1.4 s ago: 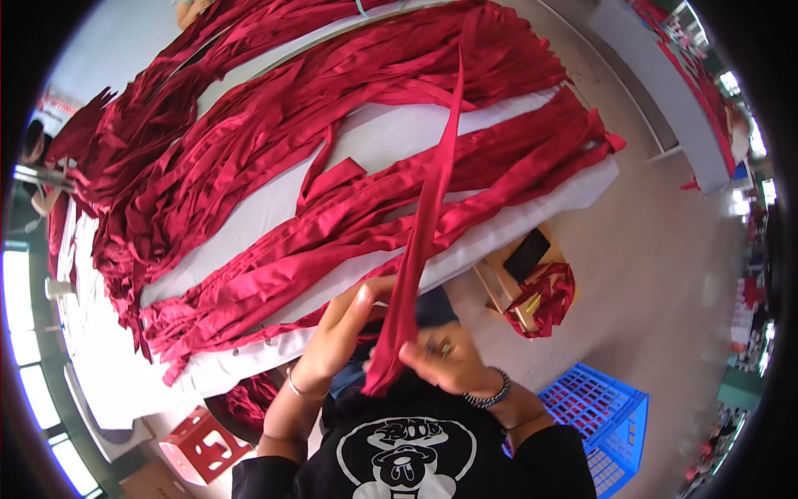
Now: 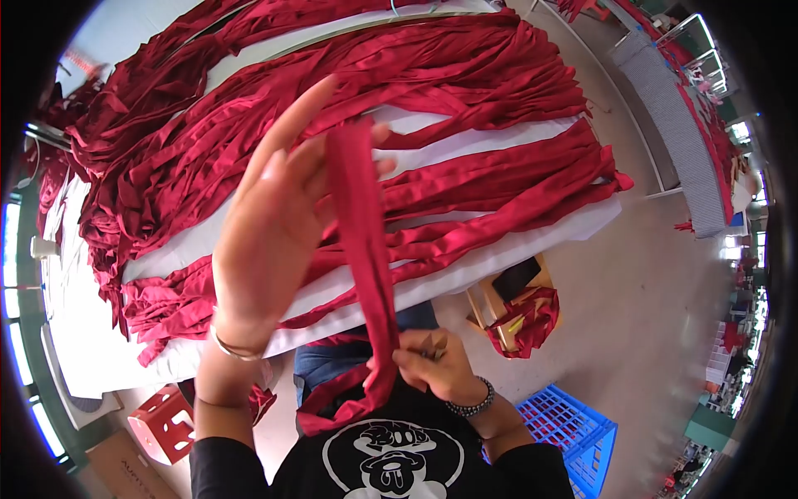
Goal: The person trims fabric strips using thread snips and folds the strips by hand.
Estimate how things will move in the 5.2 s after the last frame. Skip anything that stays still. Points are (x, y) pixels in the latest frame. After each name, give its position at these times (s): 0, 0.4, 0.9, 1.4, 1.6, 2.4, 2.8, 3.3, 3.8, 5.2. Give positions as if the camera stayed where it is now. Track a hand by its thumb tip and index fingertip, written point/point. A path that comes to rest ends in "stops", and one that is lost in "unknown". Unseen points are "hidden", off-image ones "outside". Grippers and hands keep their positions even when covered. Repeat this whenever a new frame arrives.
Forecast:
red fabric strip: (372, 274) (392, 242) (365, 287) (376, 298) (378, 295) (359, 291) (368, 307) (324, 324) (340, 305) (371, 300)
thread snips: (430, 354) (449, 281) (417, 344) (429, 265) (431, 286) (418, 269) (421, 305) (388, 345) (397, 330) (435, 298)
left hand: (277, 149)/(332, 90) (377, 52)/(377, 26) (364, 274)/(342, 254) (368, 359)/(346, 326) (355, 360)/(352, 327) (350, 325)/(343, 323) (342, 318)/(357, 319) (289, 190)/(290, 142) (347, 303)/(320, 269) (372, 324)/(350, 286)
right hand: (390, 361)/(381, 369) (407, 285)/(394, 287) (388, 340)/(381, 340) (381, 272)/(381, 272) (391, 285)/(384, 288) (366, 293)/(373, 287) (383, 313)/(377, 310) (354, 359)/(346, 344) (369, 338)/(360, 331) (403, 302)/(393, 291)

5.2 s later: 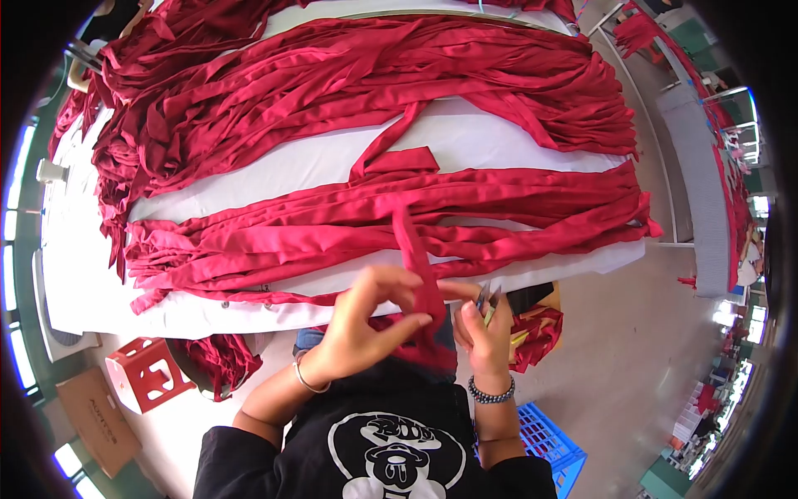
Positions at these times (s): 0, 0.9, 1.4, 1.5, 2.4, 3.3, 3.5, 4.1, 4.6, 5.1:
red fabric strip: (424, 293) (448, 355) (438, 360) (440, 360) (439, 347) (446, 349) (442, 347) (426, 351) (438, 357) (348, 347)
thread snips: (486, 303) (516, 311) (513, 326) (522, 332) (514, 343) (502, 355) (474, 364) (461, 367) (490, 371) (505, 367)
left hand: (422, 319)/(412, 276) (449, 325)/(446, 321) (449, 316)/(448, 312) (452, 316)/(452, 312) (459, 311)/(469, 298) (459, 315)/(464, 311) (454, 315)/(462, 311) (431, 324)/(439, 319) (451, 332)/(457, 327) (463, 345)/(473, 323)
right hand: (455, 302)/(443, 288) (464, 325)/(472, 303) (468, 311)/(480, 298) (476, 308)/(494, 295) (465, 319)/(474, 310) (467, 326)/(474, 310) (447, 335)/(458, 327) (425, 342)/(438, 333) (441, 345)/(456, 336) (473, 340)/(481, 335)

